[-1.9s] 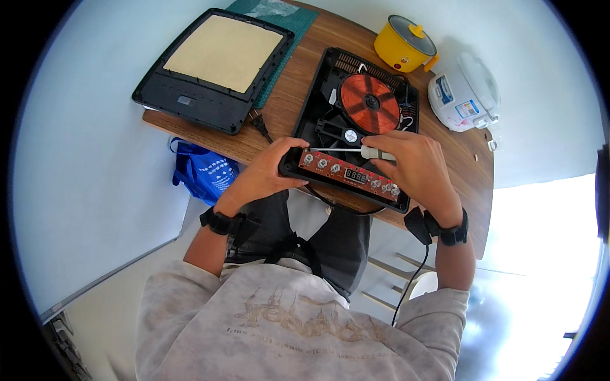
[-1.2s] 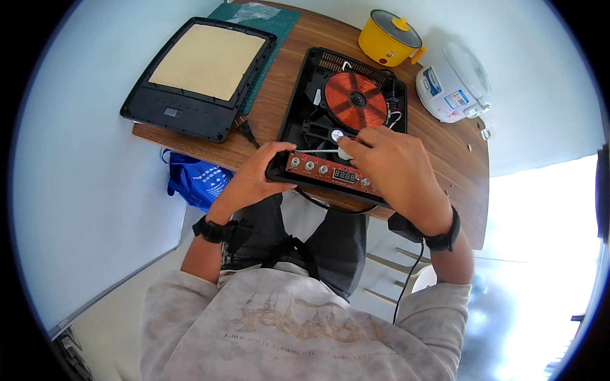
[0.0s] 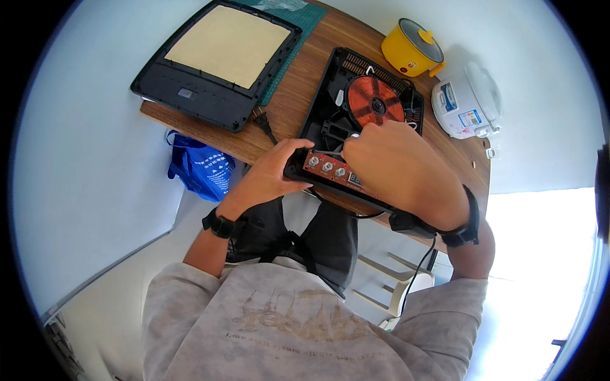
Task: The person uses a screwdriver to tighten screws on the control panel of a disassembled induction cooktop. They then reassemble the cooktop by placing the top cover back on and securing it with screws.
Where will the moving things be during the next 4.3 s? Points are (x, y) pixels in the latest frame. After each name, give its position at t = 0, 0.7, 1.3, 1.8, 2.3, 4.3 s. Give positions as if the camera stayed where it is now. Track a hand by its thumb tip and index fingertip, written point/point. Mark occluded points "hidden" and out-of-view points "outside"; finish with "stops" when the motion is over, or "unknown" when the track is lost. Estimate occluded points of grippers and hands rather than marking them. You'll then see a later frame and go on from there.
grey-handled screwdriver: (340, 154) (355, 161) (348, 151) (337, 145) (346, 139) (427, 212)
left hand: (306, 187)/(310, 145) (308, 170)/(310, 148) (309, 170)/(311, 148) (309, 171)/(310, 147) (308, 171)/(309, 148) (300, 166)/(312, 149)
right hand: (361, 170)/(364, 166) (364, 164)/(366, 145) (368, 154)/(362, 139) (349, 148)/(354, 138) (341, 129)/(352, 110) (418, 220)/(426, 227)

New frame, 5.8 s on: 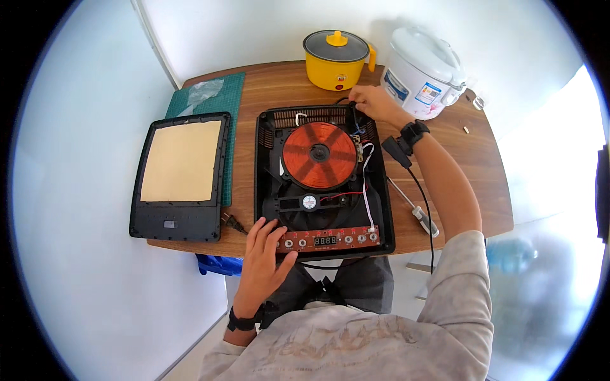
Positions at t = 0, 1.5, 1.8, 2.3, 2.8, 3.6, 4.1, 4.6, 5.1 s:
left hand: (293, 253)/(284, 230) (295, 254)/(286, 229) (296, 254)/(286, 229) (295, 255)/(286, 230) (294, 247)/(285, 224) (284, 237)/(280, 223) (266, 238)/(261, 219) (160, 238)/(170, 231) (158, 213)/(160, 211)
right hand: (357, 106)/(353, 99) (360, 102)/(360, 99) (359, 102)/(358, 99) (363, 103)/(359, 104) (379, 122)/(364, 99) (380, 232)/(378, 220) (384, 234)/(383, 220) (405, 257)/(403, 240) (414, 266)/(413, 250)

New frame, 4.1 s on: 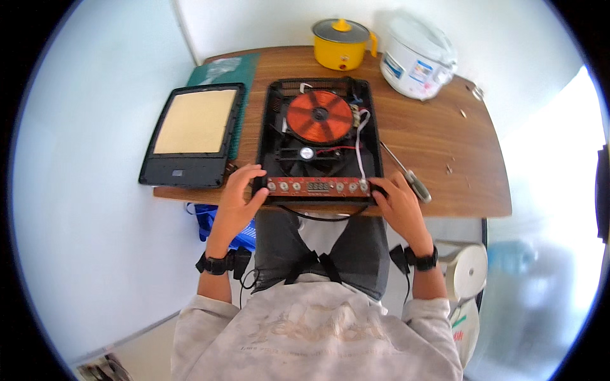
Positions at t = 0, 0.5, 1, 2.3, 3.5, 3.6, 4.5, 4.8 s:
cooktop top cover with blue markings: (193, 134) (193, 134) (187, 137) (259, 157) (312, 136) (317, 133) stops
left hand: (263, 188)/(260, 171) (165, 192)/(174, 190) (166, 168)/(168, 167) (258, 215)/(269, 194) (249, 174)/(246, 154) (252, 167)/(255, 150) (258, 161)/(264, 150) (256, 156)/(258, 148)
right hand: (376, 193)/(375, 179) (397, 221)/(395, 202) (407, 231)/(405, 215) (384, 161)/(354, 157) (375, 154)/(373, 141) (374, 151)/(384, 140) (377, 151)/(379, 144) (377, 151)/(378, 146)

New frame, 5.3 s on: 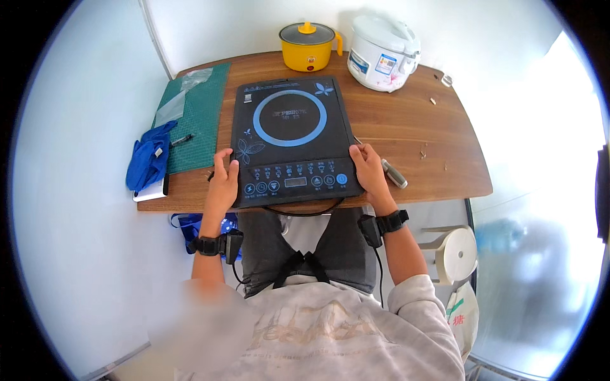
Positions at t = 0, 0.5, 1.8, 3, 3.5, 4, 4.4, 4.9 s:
black induction cooktop base: hidden hidden (325, 168) (247, 152) (264, 150) (278, 142) (286, 143) (289, 146)
cooktop top cover with blue markings: (292, 139) (293, 137) (297, 114) hidden hidden hidden hidden hidden
black power cord with plug: (303, 214) (303, 214) (375, 198) (323, 151) stops
left hand: (233, 162)/(229, 150) (234, 159)/(236, 146) (340, 232)/(341, 225) (206, 173)/(228, 165) (227, 168)/(235, 169) (236, 147)/(239, 155) (247, 149)/(234, 160) (246, 209)/(234, 180)
right hand: (353, 145)/(348, 150) (348, 168)/(348, 168) (354, 104)/(357, 90) (266, 213)/(239, 194) (263, 233)/(250, 209) (340, 147)/(343, 141) (339, 182)/(350, 158) (350, 198)/(354, 166)

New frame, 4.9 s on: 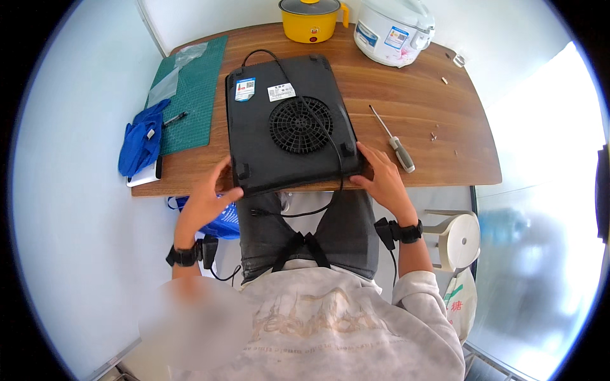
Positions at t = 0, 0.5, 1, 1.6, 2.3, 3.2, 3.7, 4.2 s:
black induction cooktop base: (290, 122) (289, 119) (289, 117) (288, 118) (286, 118) (279, 128) (287, 132) (298, 119)
left hand: (243, 190)/(230, 158) (255, 194)/(235, 158) (251, 185)/(233, 156) (241, 194)/(232, 167) (231, 163)/(225, 151) (215, 152)/(206, 142) (218, 144)/(213, 133) (243, 139)/(227, 123)
right hand: (354, 180)/(360, 146) (353, 173)/(361, 148) (354, 168)/(359, 148) (366, 158)/(363, 149) (361, 164)/(360, 154) (343, 87)/(346, 76) (345, 80)/(355, 87) (353, 93)/(377, 105)

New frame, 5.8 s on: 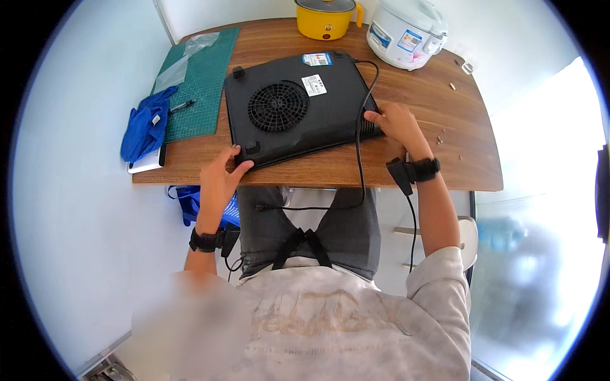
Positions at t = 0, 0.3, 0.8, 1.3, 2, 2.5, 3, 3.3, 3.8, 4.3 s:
black induction cooktop base: (298, 105) (296, 114) (296, 114) (301, 118) (314, 115) stops
black power cord with plug: (358, 138) (358, 138) (358, 138) (358, 138) (371, 118) (358, 87) (309, 42) outside (207, 32) (218, 28)
left hand: (250, 166)/(237, 150) (267, 195)/(262, 174) (226, 116)/(218, 109) (246, 160)/(230, 149) (276, 175)/(259, 170) (274, 199)/(271, 184) (205, 171)/(216, 185) (158, 108)/(168, 106) (165, 103)/(159, 98) (223, 123)/(224, 110)
right hand: (361, 114)/(382, 123) (366, 101)/(373, 100) (362, 88)/(364, 83) (344, 75)/(346, 67) (377, 164)/(389, 165) (353, 93)/(351, 105) (296, 53)/(298, 62) (310, 125)/(307, 113) (420, 175)/(419, 166) (444, 149)/(445, 142)

